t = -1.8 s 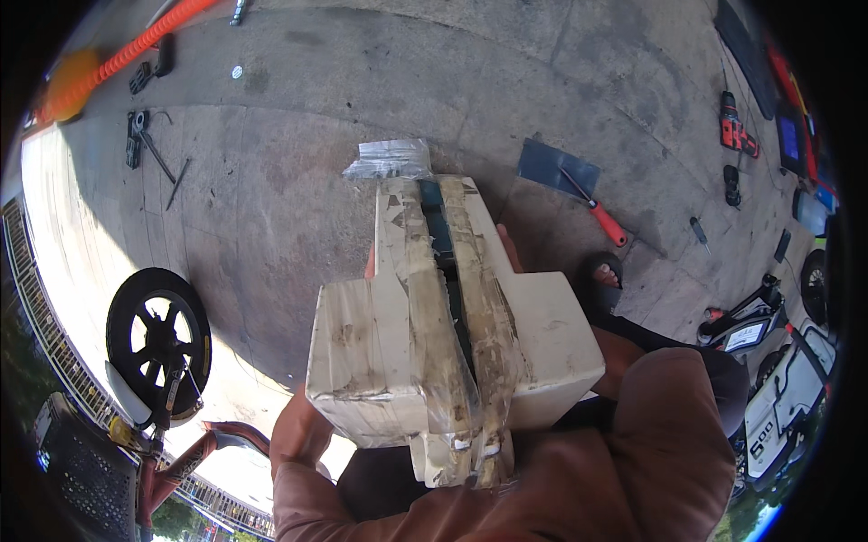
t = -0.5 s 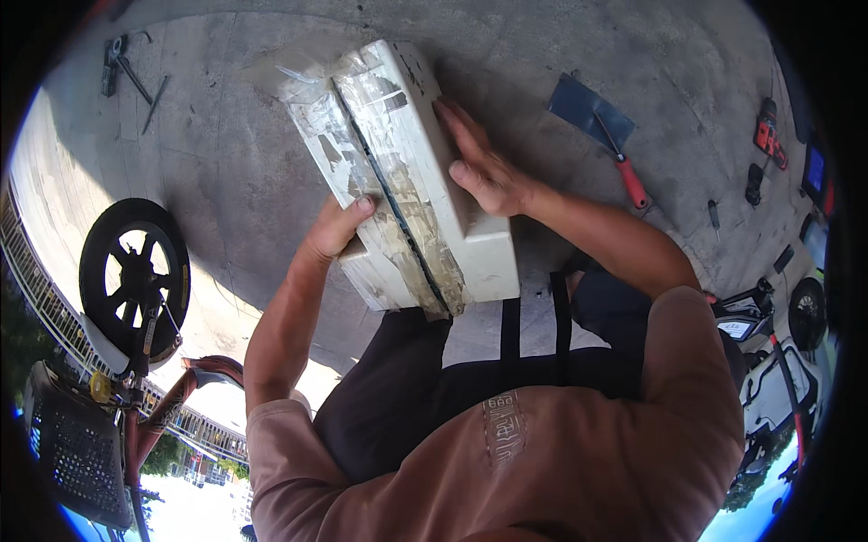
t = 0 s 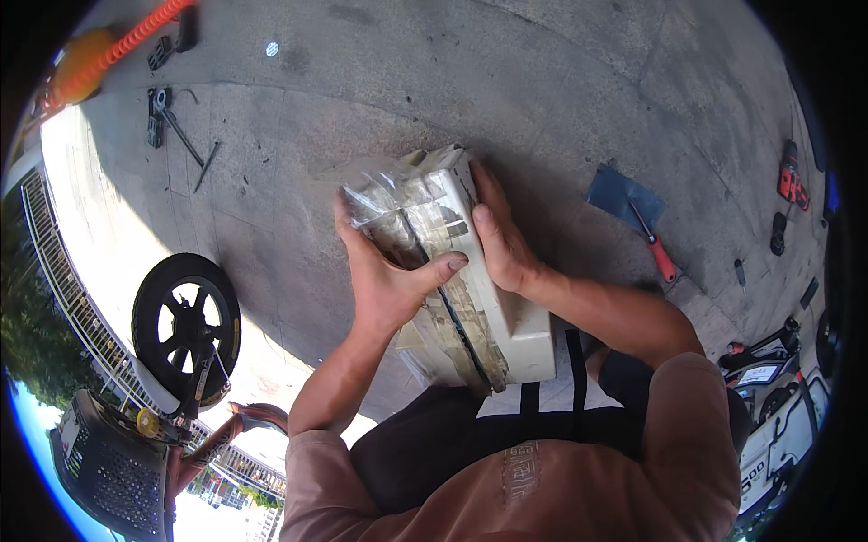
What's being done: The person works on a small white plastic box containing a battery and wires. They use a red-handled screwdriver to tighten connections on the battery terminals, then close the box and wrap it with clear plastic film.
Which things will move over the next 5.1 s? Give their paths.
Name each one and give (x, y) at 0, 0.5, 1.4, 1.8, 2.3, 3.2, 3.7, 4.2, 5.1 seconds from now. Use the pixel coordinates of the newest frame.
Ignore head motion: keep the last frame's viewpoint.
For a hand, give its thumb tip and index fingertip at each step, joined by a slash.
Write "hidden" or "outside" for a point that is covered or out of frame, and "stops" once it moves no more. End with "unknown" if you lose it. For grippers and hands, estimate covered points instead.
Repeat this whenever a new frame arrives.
white plastic battery box: (448, 278) (457, 254) (461, 283) (459, 284) (450, 279) (464, 281) (458, 282) (457, 287) (442, 280)
clear plastic film: (364, 192) (337, 184) (288, 195) (278, 201) (299, 170) (392, 164) (389, 175) (379, 189) (332, 196)
left hand: (462, 260)/(372, 192) (469, 250)/(394, 193) (467, 245)/(368, 175) (467, 237)/(341, 198) (487, 307)/(363, 273) (454, 326)/(412, 248) (388, 243)/(424, 224) (505, 294)/(389, 227) (446, 283)/(351, 223)
right hand: (478, 220)/(476, 169) (482, 203)/(474, 163) (553, 303)/(520, 300) (549, 291)/(542, 282) (531, 287)/(522, 263) (529, 263)/(511, 218) (501, 225)/(485, 178) (492, 224)/(474, 181) (463, 219)/(464, 197)

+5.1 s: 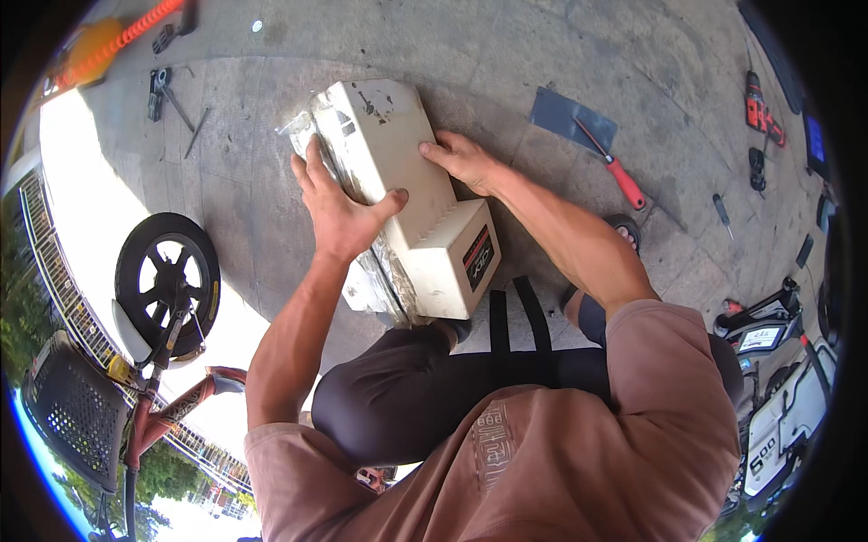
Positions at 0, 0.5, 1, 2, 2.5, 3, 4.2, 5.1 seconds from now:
white plastic battery box: (396, 203) (348, 215) (332, 215) (410, 170) (416, 178) (388, 192) (367, 195) (335, 171)
clear plastic film: (294, 126) (258, 119) (245, 122) (308, 88) (297, 90) (283, 105) (267, 107) (292, 92)
left hand: (394, 196)/(307, 143) (304, 206)/(275, 153) (290, 211)/(298, 180) (359, 156)/(404, 140) (369, 153)/(367, 130) (319, 161)/(355, 140) (301, 151)/(323, 128) (321, 136)/(312, 120)
right hand: (414, 146)/(420, 138) (373, 174)/(387, 142) (356, 179)/(364, 136) (415, 129)/(470, 74) (395, 152)/(471, 79) (339, 197)/(423, 97) (355, 134)/(392, 87) (341, 93)/(340, 85)

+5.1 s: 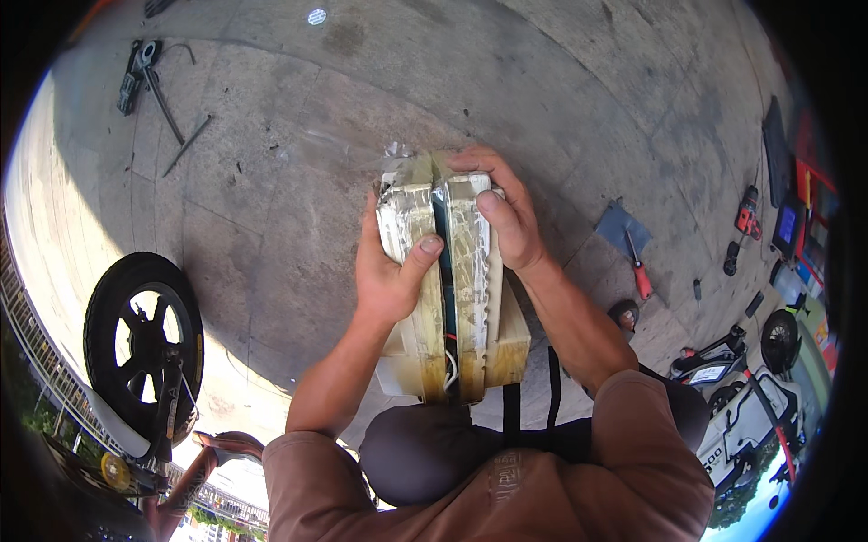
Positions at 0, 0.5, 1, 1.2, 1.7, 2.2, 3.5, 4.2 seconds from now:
white plastic battery box: (448, 285) (449, 290) (445, 287) (445, 286) (444, 285) (443, 317) (448, 313) (457, 304)
clear plastic film: (387, 152) (389, 155) (388, 154) (335, 155) (375, 167) hidden (346, 230) (352, 205)
left hand: (439, 240)/(390, 187) (446, 232)/(393, 176) (384, 193)/(389, 167) (391, 204)/(374, 168) (454, 395)/(448, 385) (457, 383)/(453, 376) (484, 375)/(457, 359) (445, 347)/(390, 300)
right hand: (483, 198)/(453, 165) (488, 187)/(460, 164) (432, 148)/(438, 172) (417, 148)/(427, 160) (478, 380)/(466, 381) (465, 354)/(463, 349) (501, 348)/(461, 354) (498, 342)/(474, 338)

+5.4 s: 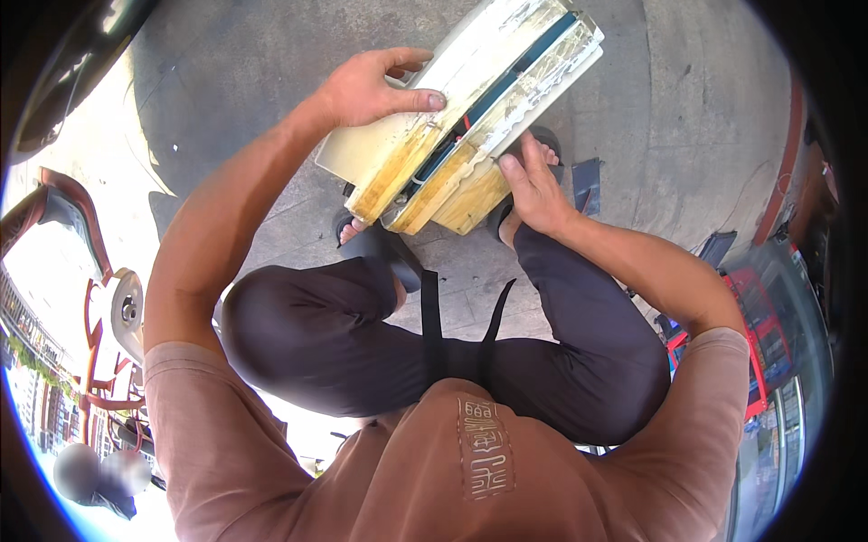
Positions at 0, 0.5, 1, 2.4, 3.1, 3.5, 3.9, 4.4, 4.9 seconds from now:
white plastic battery box: (458, 119) (438, 133) (434, 133) (457, 100) (507, 75) (535, 39) (532, 41) (525, 54) (493, 77)
left hand: (443, 111)/(422, 58) (386, 78)/(406, 49) (365, 51)/(392, 63) outside/(468, 23) outside/(531, 4) outside/(523, 10) (520, 60)/outside (514, 73)/outside (499, 105)/(451, 21)
right hand: (500, 158)/(515, 118) (510, 176)/(516, 130) (504, 174)/(512, 136) (542, 61)/(557, 48) (604, 52)/(542, 22) (599, 42)/(539, 26) (596, 43)/(543, 27) (605, 15)/(543, 15) outside

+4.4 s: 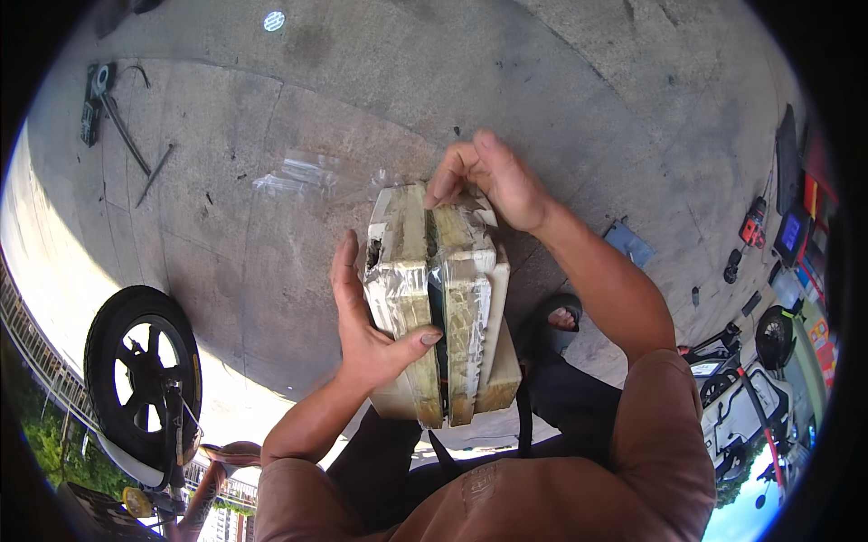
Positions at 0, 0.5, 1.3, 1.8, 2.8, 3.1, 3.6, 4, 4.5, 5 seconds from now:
white plastic battery box: (438, 301) (439, 316) (426, 339) (438, 354) (432, 352) (444, 357) (448, 354) (449, 364) (446, 375) (446, 348)
clear plastic film: (301, 175) (295, 179) (297, 193) (318, 193) hidden hidden hidden hidden hidden hidden
left hand: (439, 341)/(352, 246) (454, 352)/(375, 268) (496, 310)/(364, 297) (490, 307)/(372, 288) (476, 337)/(383, 343) (481, 335)/(390, 341) (401, 388)/(354, 345) (397, 379)/(372, 346) (372, 372)/(369, 338) (404, 371)/(367, 333)
right hand: (476, 132)/(431, 187) (395, 162)/(372, 171) (431, 256)/(362, 250) (460, 263)/(381, 238) (468, 285)/(381, 332) (478, 285)/(394, 329) (507, 312)/(481, 292) (514, 299)/(491, 282) (530, 334)/(487, 318) (518, 320)/(496, 275)

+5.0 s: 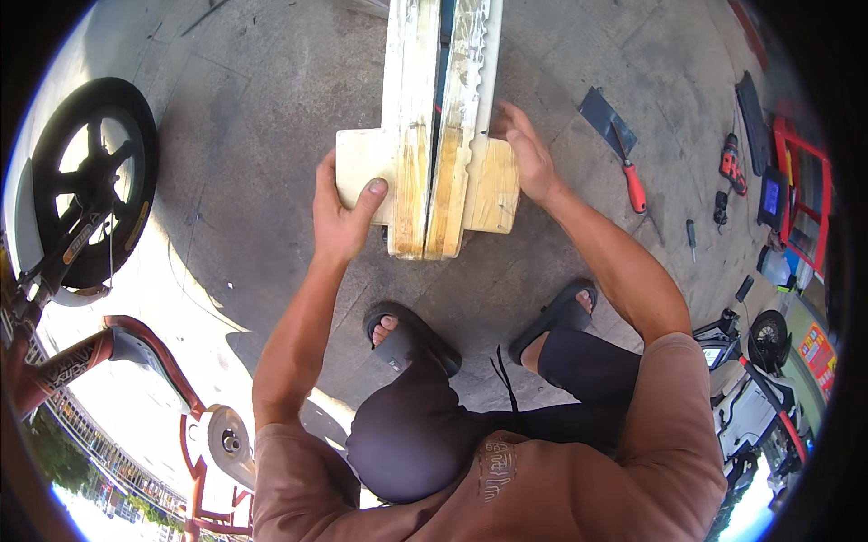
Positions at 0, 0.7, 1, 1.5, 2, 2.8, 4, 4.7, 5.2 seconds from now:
white plastic battery box: (434, 135) (420, 121) (410, 114) (422, 118) (426, 100) (434, 93) (439, 138) (437, 128) (433, 129)
clear plastic film: hidden outside (354, 4) (348, 15) (345, 5) outside (389, 9) (480, 12) (483, 1)
left hand: (379, 172)/(345, 149) (406, 143)/(383, 130) (402, 153)/(373, 157) (414, 186)/(381, 160) (333, 1)/(350, 33) outside/(422, 31) (397, 46)/(408, 55) (405, 35)/(421, 49) (411, 38)/(430, 51)
right hand: (511, 119)/(487, 105) (472, 108)/(457, 118) (468, 121)/(454, 133) (485, 139)/(476, 155) (528, 32)/(498, 47) (495, 16)/(465, 38) (438, 27)/(426, 47) (468, 47)/(465, 58) (451, 22)/(445, 33)

